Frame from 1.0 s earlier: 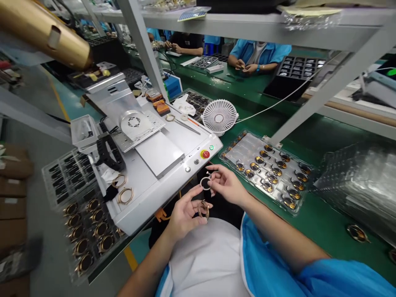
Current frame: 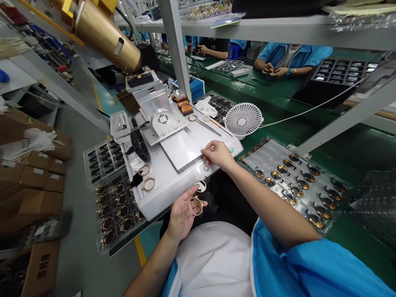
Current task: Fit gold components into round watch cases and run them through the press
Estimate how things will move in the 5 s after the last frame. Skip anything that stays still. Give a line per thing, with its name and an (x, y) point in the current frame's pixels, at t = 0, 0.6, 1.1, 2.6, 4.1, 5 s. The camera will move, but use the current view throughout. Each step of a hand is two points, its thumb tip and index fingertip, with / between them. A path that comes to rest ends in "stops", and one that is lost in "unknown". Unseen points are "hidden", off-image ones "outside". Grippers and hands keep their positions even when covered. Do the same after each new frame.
rose-gold round watch case: (196, 206) (215, 216) (210, 211) (200, 205) (200, 194) outside
black and gold disc component: (200, 186) (209, 184) (211, 186) (203, 202) (199, 194) outside
left hand: (190, 211)/(197, 187) (219, 224)/(212, 190) (212, 220)/(213, 195) (205, 216)/(195, 195) (206, 202)/(188, 180) (214, 202)/(214, 190)
right hand: (201, 150)/(207, 149) (207, 182)/(205, 179) (205, 195)/(210, 188) (198, 206)/(207, 195) (198, 195)/(208, 195) (323, 205)/(323, 211)

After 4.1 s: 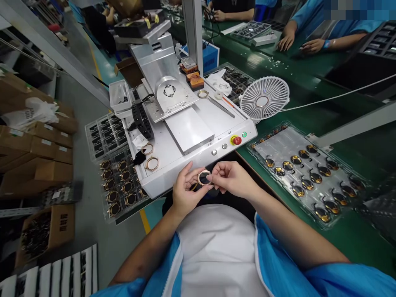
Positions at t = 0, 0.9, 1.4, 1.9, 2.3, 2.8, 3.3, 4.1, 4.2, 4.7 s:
rose-gold round watch case: (204, 177) outside hidden hidden hidden hidden hidden hidden hidden hidden
rose-gold round watch case: hidden (149, 27) (149, 27) (149, 27) (149, 27) outside (262, 138) (238, 154) (238, 157) (219, 178)
rose-gold round watch case: hidden hidden hidden (98, 172) (93, 146) (105, 4) (158, 16) outside stops
black and gold disc component: (204, 177) outside hidden hidden hidden hidden hidden hidden hidden hidden
left hand: (211, 187)/(193, 162) (218, 186)/(219, 175) (184, 189)/(187, 185) (106, 168)/(108, 165) (94, 155)/(86, 144) (119, 33)/outside (160, 43)/(162, 49) (192, 154)/(192, 142) (208, 166)/(208, 155) (222, 181)/(219, 168)
right hand: (203, 179)/(214, 180) (334, 199)/(331, 205) unknown

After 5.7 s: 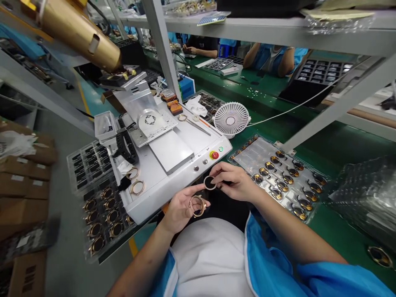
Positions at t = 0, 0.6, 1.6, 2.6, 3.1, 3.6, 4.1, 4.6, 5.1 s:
rose-gold round watch case: (197, 205) (199, 211) (182, 209) (197, 209) (183, 200) (186, 202) (187, 202) (186, 203) (185, 199)
black and gold disc component: (210, 182) (203, 177) (187, 183) (197, 181) (198, 188) (190, 200) (189, 201) (187, 203) (185, 199)
left hand: (193, 214)/(205, 187) (195, 224)/(200, 184) (179, 218)/(185, 186) (207, 223)/(194, 190) (186, 211)/(180, 188) (194, 215)/(182, 194) (193, 214)/(180, 195) (191, 216)/(179, 196) (190, 208)/(178, 193)
right hand: (217, 183)/(211, 189) (201, 176)/(199, 172) (190, 154)/(195, 156) (189, 189)/(196, 183) (193, 189)/(200, 190) (187, 206)/(195, 195) (187, 205)/(193, 195) (181, 206)/(192, 197) (176, 203)/(190, 198)

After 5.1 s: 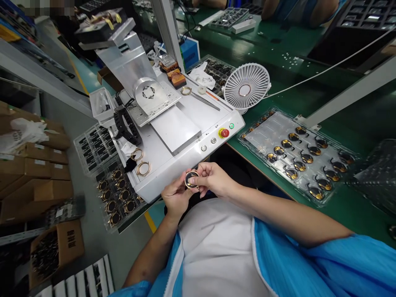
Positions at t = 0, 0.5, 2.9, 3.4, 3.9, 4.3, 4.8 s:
rose-gold round watch case: (192, 180) (184, 177) hidden hidden hidden hidden hidden
rose-gold round watch case: (99, 20) (99, 20) (99, 20) (109, 38) (110, 31) (167, 9) (245, 132)
rose-gold round watch case: hidden hidden (115, 168) (36, 189) (25, 16) (95, 13) (110, 24)
black and gold disc component: (192, 180) (184, 177) hidden hidden hidden hidden hidden
left hand: (198, 188)/(185, 174) (188, 184)/(173, 166) (121, 170)/(121, 165) (70, 190)/(52, 183) (31, 27)/(54, 52) (113, 31)/(112, 53) (131, 73)/(134, 54)
right hand: (183, 184)/(197, 179) (195, 126)/(204, 128) unknown

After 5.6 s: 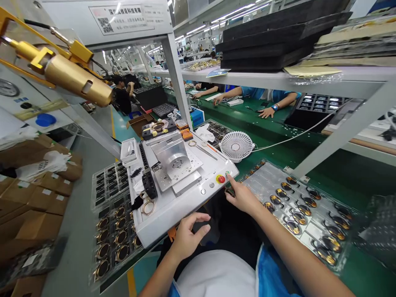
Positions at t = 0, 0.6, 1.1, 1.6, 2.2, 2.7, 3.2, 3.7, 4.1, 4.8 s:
rose-gold round watch case: (230, 191) (210, 221) (203, 228) (205, 229) (206, 238) (195, 233) (212, 236) (209, 237) (192, 236) (196, 244)
black and gold disc component: (291, 181) (291, 181) (292, 177) (260, 191) (211, 213) (195, 206) (203, 201) (207, 207) (214, 209) (218, 221)
left hand: (209, 224)/(209, 217) (209, 230)/(208, 213) (206, 231)/(204, 218) (209, 230)/(208, 219) (202, 246)/(208, 214) (192, 245)/(193, 209) (215, 249)/(205, 211) (211, 248)/(209, 222) (189, 251)/(185, 220) (197, 262)/(185, 226)
right hand: (227, 191)/(225, 175) (207, 249)/(208, 212) (280, 165)/(279, 163) unknown

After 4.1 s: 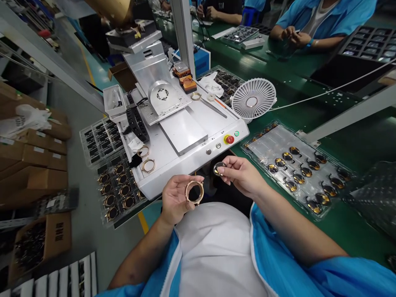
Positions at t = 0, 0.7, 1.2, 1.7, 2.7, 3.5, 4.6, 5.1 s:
rose-gold round watch case: (194, 192) (199, 198) (201, 196) (204, 195) (202, 194) (193, 182) (299, 176) hidden
black and gold disc component: (219, 169) (220, 179) (215, 183) (204, 191) (207, 189) (191, 184) (297, 176) hidden
left hand: (196, 207)/(189, 179) (204, 217)/(191, 185) (206, 212)/(193, 184) (209, 210)/(195, 184) (208, 207)/(195, 185) (202, 192)/(185, 168) (198, 190)/(193, 177) (122, 175)/(122, 168)
right hand: (216, 170)/(222, 171) (219, 180)/(224, 182) (216, 186)/(221, 189) (202, 198)/(216, 191) (196, 198)/(208, 192) (202, 135)/(212, 141) (281, 176)/(289, 181) unknown

